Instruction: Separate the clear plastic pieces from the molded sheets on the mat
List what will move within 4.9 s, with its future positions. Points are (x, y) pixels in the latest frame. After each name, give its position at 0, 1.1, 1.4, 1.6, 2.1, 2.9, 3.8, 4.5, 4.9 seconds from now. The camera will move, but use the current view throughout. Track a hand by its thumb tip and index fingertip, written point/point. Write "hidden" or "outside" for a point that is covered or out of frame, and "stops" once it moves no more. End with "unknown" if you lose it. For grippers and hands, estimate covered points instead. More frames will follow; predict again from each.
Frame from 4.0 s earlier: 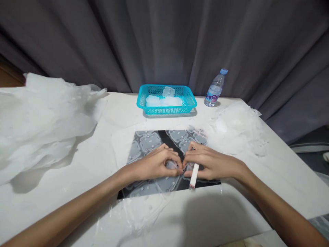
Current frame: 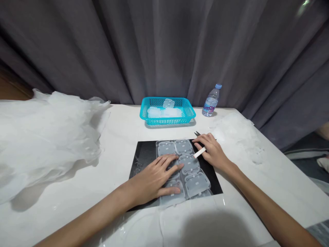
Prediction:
white craft knife: (200, 152) (196, 166) (211, 159) (208, 157) (203, 161) (199, 165) (199, 164) (204, 159) (204, 158)
left hand: (180, 194)/(185, 167) (182, 160)/(182, 147) (183, 164)/(183, 152) (185, 166)/(182, 151) (185, 165)/(182, 149) (185, 163)/(181, 149) (185, 163)/(182, 148) stops
right hand: (197, 144)/(193, 144) (189, 155)/(187, 157) (204, 152)/(189, 151) (193, 149)/(189, 153) (187, 157)/(186, 157) (185, 158)/(184, 160) (187, 158)/(184, 160) (189, 157)/(186, 159) (190, 156)/(188, 158)

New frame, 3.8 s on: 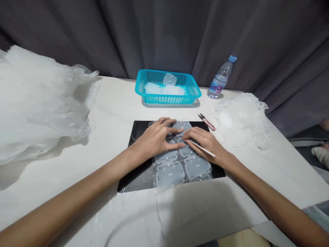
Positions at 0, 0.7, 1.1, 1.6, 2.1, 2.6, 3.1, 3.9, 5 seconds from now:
white craft knife: (201, 148) (207, 142) (207, 141) (208, 140) (209, 140) (208, 139) (208, 138) (203, 142) (204, 135)
left hand: (185, 146)/(182, 130) (185, 146)/(182, 129) (185, 146)/(182, 129) (184, 147)/(182, 128) (185, 145)/(182, 128) (185, 145)/(182, 127) (186, 145)/(181, 127) (184, 145)/(180, 128) (184, 145)/(177, 118)
right hand: (187, 141)/(184, 143) (190, 140)/(187, 141) (192, 139)/(189, 141) (191, 139)/(190, 141) (195, 137)/(192, 140) (193, 137)/(191, 139) (195, 135)/(193, 139) (189, 137)/(183, 135) (190, 135)/(186, 134)

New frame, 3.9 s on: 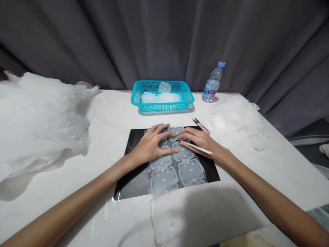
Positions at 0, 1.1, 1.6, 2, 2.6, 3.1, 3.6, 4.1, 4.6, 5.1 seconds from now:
white craft knife: (196, 148) (196, 141) (193, 141) (187, 142) (191, 149) (191, 146) (194, 144) (189, 149) (196, 142) (185, 156)
left hand: (178, 152)/(175, 135) (179, 151)/(172, 125) (179, 151)/(171, 127) (176, 139)/(165, 136) (175, 141)/(168, 141) (177, 142)/(171, 144) (176, 141)/(171, 146) (178, 146)/(172, 149) (172, 144)/(169, 136) (171, 134)/(168, 140)
right hand: (182, 144)/(177, 142) (183, 142)/(180, 140) (189, 130)/(183, 128) (180, 138)/(181, 139) (176, 142)/(178, 144) (180, 139)/(178, 142) (179, 143)/(178, 143) (180, 140)/(180, 143) (182, 139)/(183, 142) (179, 140)/(170, 134)

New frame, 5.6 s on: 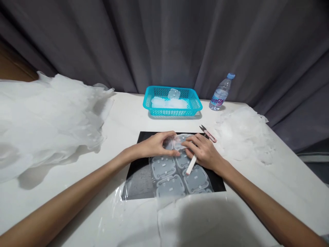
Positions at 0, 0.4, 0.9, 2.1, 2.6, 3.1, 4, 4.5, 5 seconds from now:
white craft knife: (192, 164) (196, 159) (198, 160) (199, 160) (196, 160) (199, 154) (197, 146) (161, 134) (192, 163)
translucent molded plastic strip: (179, 172) (181, 168) (181, 168) (180, 167) (180, 168) (180, 166) (179, 156) (174, 155) (176, 151)
left hand: (182, 155)/(178, 144) (178, 149)/(173, 137) (180, 146)/(176, 135) (185, 148)/(176, 128) (188, 149)/(180, 133) (184, 145)/(174, 128) (152, 158)/(148, 157) (174, 188)/(167, 199) (165, 179)/(174, 166)
right hand: (186, 147)/(183, 146) (190, 142)/(188, 145) (193, 142)/(188, 143) (190, 143)/(184, 139) (191, 145)/(185, 145) (191, 141)/(188, 135) (203, 141)/(198, 140) (165, 127)/(160, 129) (183, 161)/(184, 152)

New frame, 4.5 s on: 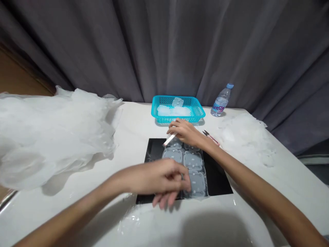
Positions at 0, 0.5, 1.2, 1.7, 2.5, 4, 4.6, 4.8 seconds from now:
white craft knife: (170, 139) (201, 166) (205, 165) (227, 177) (216, 181) (222, 184) (215, 192) (212, 197)
translucent molded plastic strip: (184, 159) (185, 155) (188, 150) (189, 152) stops
left hand: (190, 188)/(184, 197) (178, 181)/(184, 169) (182, 176)/(190, 158) (180, 210)/(188, 192) (181, 211)/(194, 182) (180, 208)/(191, 188) (179, 206)/(190, 187) (178, 197)/(190, 188)
right hand: (174, 133)/(168, 135) (193, 164)/(193, 156) (206, 168)/(194, 155) (215, 172)/(194, 170) (197, 183)/(194, 183) (201, 183)/(197, 185) (194, 184)/(192, 185) (192, 186)/(186, 179)

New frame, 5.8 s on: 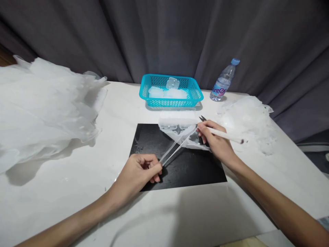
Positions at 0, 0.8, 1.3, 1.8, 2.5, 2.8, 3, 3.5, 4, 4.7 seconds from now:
white craft knife: (222, 134) (228, 169) (189, 179) (186, 171) (183, 173) (181, 168) (184, 162) (193, 180) (201, 187) (198, 189)
translucent molded plastic strip: (181, 133) (177, 150) (177, 146) (178, 144) (179, 142) stops
clear square plastic piece: hidden (164, 168) (165, 163) (165, 166) (164, 162) (163, 161) (149, 168) (163, 160) (164, 164) (163, 166)
left hand: (161, 167)/(158, 177) (173, 157)/(166, 161) (170, 154)/(164, 156) (178, 167)/(168, 161) (173, 162)/(166, 160) (176, 160)/(170, 161) (164, 169)/(155, 166) (167, 162)/(169, 162) (158, 166)/(173, 165) (168, 170)/(173, 166)
right hand: (198, 125)/(197, 133) (200, 150)/(186, 160) (180, 166)/(180, 154) (187, 154)/(186, 159) (178, 161)/(176, 155) (178, 155)/(177, 158) (185, 150)/(183, 152) (177, 160)/(175, 161) (182, 162)/(177, 161) (180, 166)/(176, 164)

